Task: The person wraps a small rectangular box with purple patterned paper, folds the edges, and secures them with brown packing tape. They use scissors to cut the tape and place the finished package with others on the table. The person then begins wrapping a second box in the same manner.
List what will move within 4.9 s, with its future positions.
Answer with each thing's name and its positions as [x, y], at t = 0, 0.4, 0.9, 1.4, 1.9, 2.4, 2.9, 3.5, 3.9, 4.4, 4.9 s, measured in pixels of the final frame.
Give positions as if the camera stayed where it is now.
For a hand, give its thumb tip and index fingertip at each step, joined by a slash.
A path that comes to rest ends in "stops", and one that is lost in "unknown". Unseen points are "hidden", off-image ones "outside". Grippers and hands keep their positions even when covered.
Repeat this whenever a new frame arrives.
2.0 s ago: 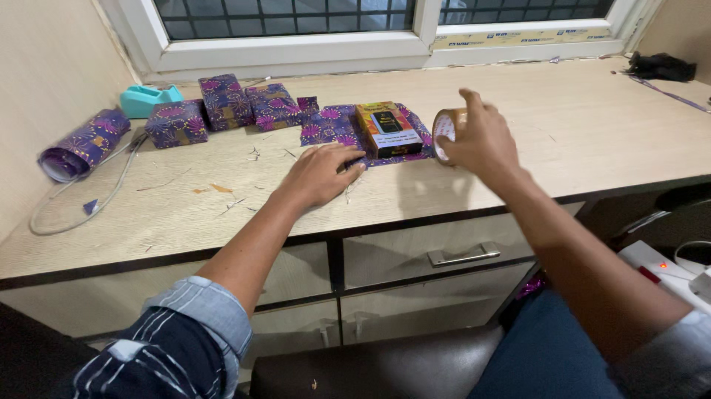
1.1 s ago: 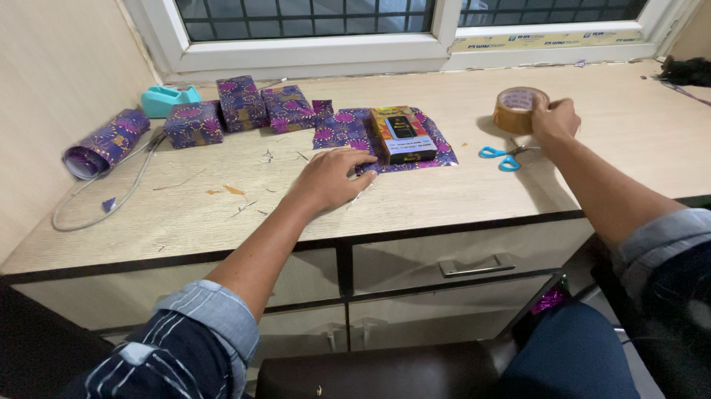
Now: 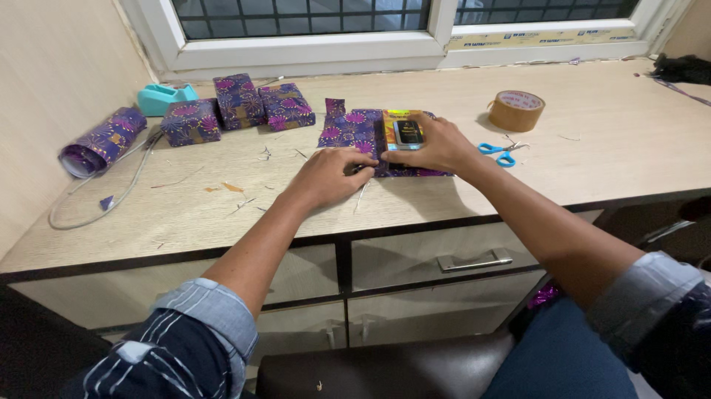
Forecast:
small yellow and black box: [404, 135] [437, 126] [469, 94] [437, 127] [471, 93] [464, 89] [420, 119] [480, 84] [506, 78] [461, 94] [381, 131]
purple patterned wrapping paper sheet: [367, 135] [381, 139] [389, 135] [379, 135] [385, 139] [378, 149] [389, 153] [369, 147] [406, 57] [376, 146] [370, 156]
left hand: [370, 175]/[372, 167] [376, 170]/[369, 168] [423, 173]/[402, 152] [410, 173]/[391, 151] [398, 159]/[387, 160] [312, 128]/[321, 109] [384, 160]/[378, 149] [427, 169]/[415, 159] [372, 57]/[382, 57] [337, 151]/[327, 148] [339, 151]/[332, 148]
right hand: [391, 162]/[415, 119] [422, 152]/[447, 120] [473, 113]/[477, 101] [426, 153]/[440, 129] [483, 110]/[483, 107] [476, 110]/[481, 104] [430, 144]/[442, 116] [474, 114]/[493, 94] [493, 107]/[518, 91] [450, 121]/[485, 93] [358, 147]/[394, 124]

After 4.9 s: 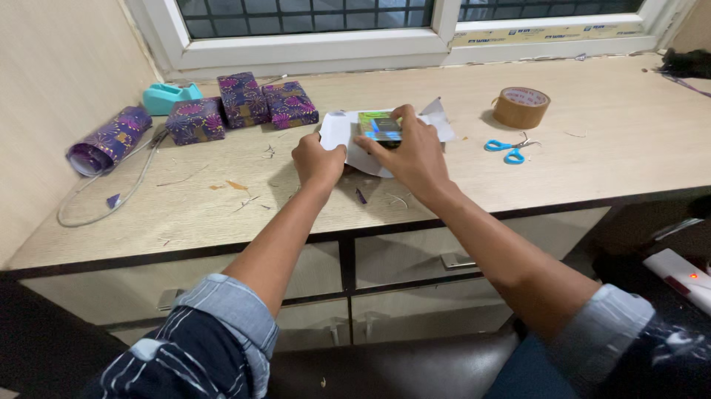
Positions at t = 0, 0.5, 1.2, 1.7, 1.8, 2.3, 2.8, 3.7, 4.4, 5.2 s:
small yellow and black box: [381, 127] [372, 133] [379, 130] [376, 129] [377, 130] [378, 129] [376, 127] [377, 132] [367, 148] [365, 148]
purple patterned wrapping paper sheet: [371, 153] [395, 127] [361, 130] [360, 129] [361, 129] [361, 128] [361, 129] [391, 145] [390, 134] [388, 135]
left hand: [340, 148]/[333, 145] [346, 140]/[339, 140] [363, 152]/[356, 127] [363, 150]/[359, 129] [362, 150]/[360, 130] [368, 145]/[364, 135] [392, 150]/[364, 151] [375, 156]/[353, 143] [371, 163]/[356, 158] [367, 170]/[356, 158]
right hand: [359, 143]/[394, 120] [365, 154]/[388, 125] [374, 158]/[393, 113] [383, 162]/[402, 111] [382, 162]/[403, 111] [382, 163]/[401, 114] [391, 156]/[401, 116] [446, 151]/[432, 115] [406, 112]/[394, 92] [408, 110]/[392, 94]

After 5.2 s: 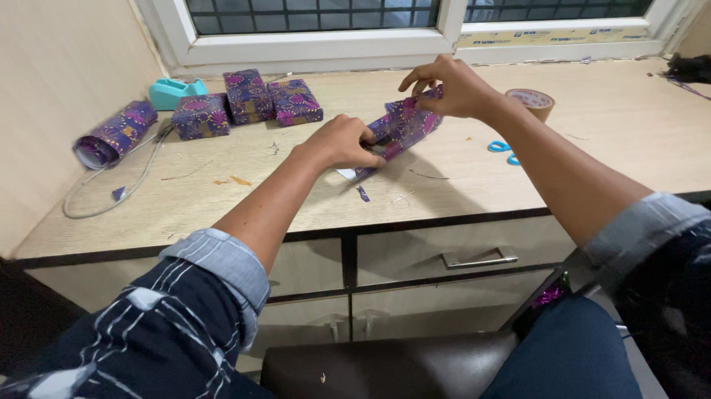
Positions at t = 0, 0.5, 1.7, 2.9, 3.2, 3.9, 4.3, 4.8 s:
small yellow and black box: [377, 144] [402, 136] [396, 125] [379, 130] hidden hidden hidden hidden
purple patterned wrapping paper sheet: [400, 131] [413, 147] [413, 145] [412, 129] [410, 135] [413, 148] [418, 145] [408, 156]
left hand: [378, 166]/[366, 154] [387, 161]/[372, 145] [384, 152]/[380, 124] [376, 149]/[378, 134] [398, 139]/[371, 139] [383, 166]/[382, 155] [393, 168]/[393, 151] [384, 181]/[380, 159]
right hand: [420, 106]/[405, 90] [460, 148]/[441, 127] [462, 155]/[446, 143] [442, 99]/[432, 76] [430, 96]/[412, 71] [419, 114]/[403, 100] [436, 100]/[423, 79] [425, 158]/[425, 144]

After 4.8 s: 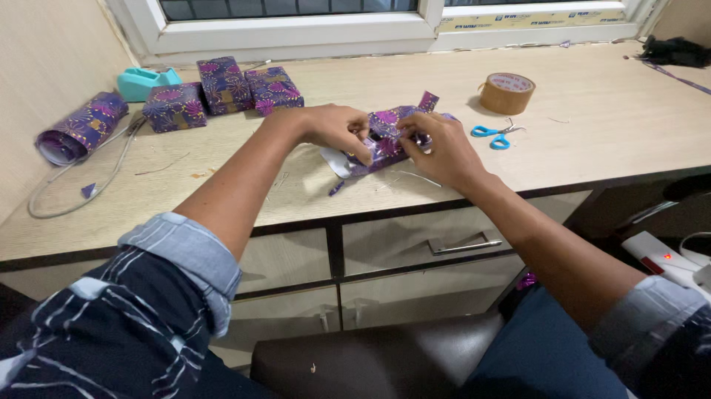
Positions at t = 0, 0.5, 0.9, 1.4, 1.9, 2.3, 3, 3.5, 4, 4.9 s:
small yellow and black box: hidden [366, 139] [370, 139] [364, 150] [364, 158] [366, 163] [364, 166] [372, 162] [380, 149] [372, 154]
purple patterned wrapping paper sheet: [386, 140] [378, 147] [381, 145] [381, 149] [382, 151] [379, 155] [381, 151] [385, 141] [383, 131] [368, 136]
left hand: [362, 165]/[358, 145] [351, 159]/[350, 160] [356, 159]/[350, 158] [381, 131]/[361, 114] [374, 115]/[366, 121] [375, 133]/[364, 129] [366, 134]/[362, 132] [368, 127]/[366, 123] [366, 111]/[363, 106] [346, 130]/[329, 116]
right hand: [402, 141]/[401, 127] [399, 143]/[400, 123] [401, 141]/[400, 118] [408, 140]/[397, 116] [410, 141]/[395, 117] [406, 143]/[393, 125] [409, 140]/[422, 117] [416, 129]/[431, 103] [421, 112]/[434, 100] [386, 145]/[386, 131]

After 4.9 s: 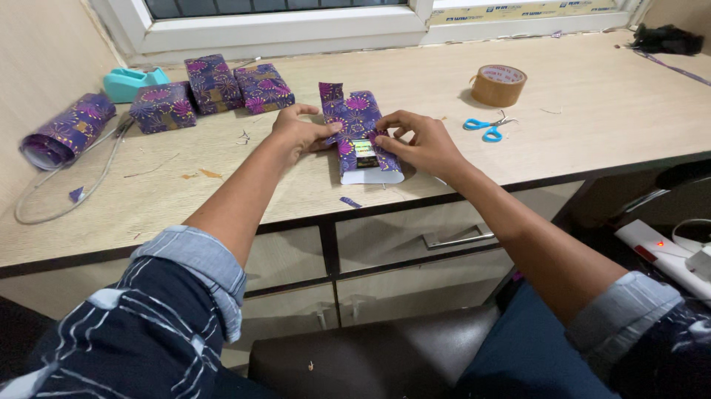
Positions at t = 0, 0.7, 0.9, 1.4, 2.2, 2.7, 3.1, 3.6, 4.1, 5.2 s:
purple patterned wrapping paper sheet: [360, 133] [360, 129] [359, 127] [358, 126] [358, 126] [362, 125] [362, 126] [358, 127] [363, 128] [337, 119]
left hand: [338, 127]/[321, 114] [343, 126]/[341, 118] [345, 125]/[341, 119] [346, 125]/[342, 119] [340, 124]/[337, 112] [337, 120]/[342, 116] [339, 124]/[342, 118] [335, 126]/[326, 122] [341, 120]/[337, 126] [338, 136]/[351, 118]
right hand: [378, 142]/[378, 128] [377, 167]/[371, 139] [379, 163]/[373, 139] [379, 161]/[377, 142] [377, 160]/[376, 140] [404, 110]/[402, 106] [409, 126]/[406, 126] [390, 143]/[382, 131] [396, 148]/[396, 111] [383, 140]/[394, 111]

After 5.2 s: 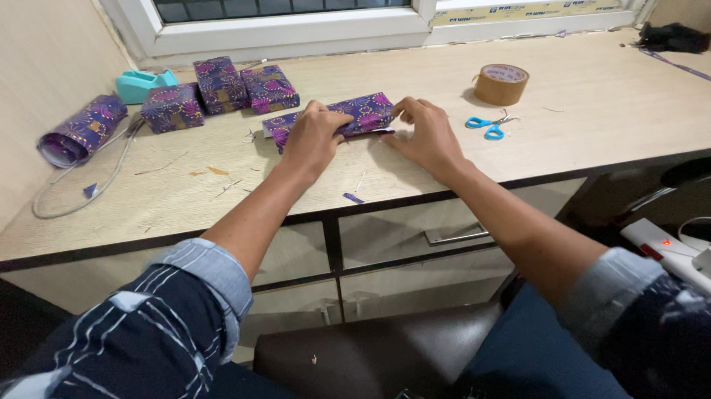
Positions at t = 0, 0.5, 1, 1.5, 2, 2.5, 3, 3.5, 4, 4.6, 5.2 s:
brown packing tape roll: [501, 84] [501, 84] [501, 84] [501, 84] [501, 84] [501, 84] [501, 84] [492, 87] [418, 81] [403, 96] [411, 93]
left hand: [340, 136]/[352, 117] [334, 112]/[347, 97] [335, 112]/[355, 103] [338, 139]/[351, 126] [341, 139]/[349, 119] [336, 136]/[342, 120] [340, 138]/[342, 125] [349, 137]/[341, 131] [389, 102]/[372, 77] [377, 88]/[378, 88] [230, 124]/[220, 130]
right hand: [384, 139]/[396, 110] [392, 112]/[396, 94] [406, 106]/[403, 87] [393, 135]/[386, 107] [366, 144]/[367, 133] [359, 140]/[358, 136] [401, 122]/[402, 119] [495, 93]/[499, 83] [430, 104]/[433, 91] [414, 123]/[420, 108] [422, 114]/[424, 102]

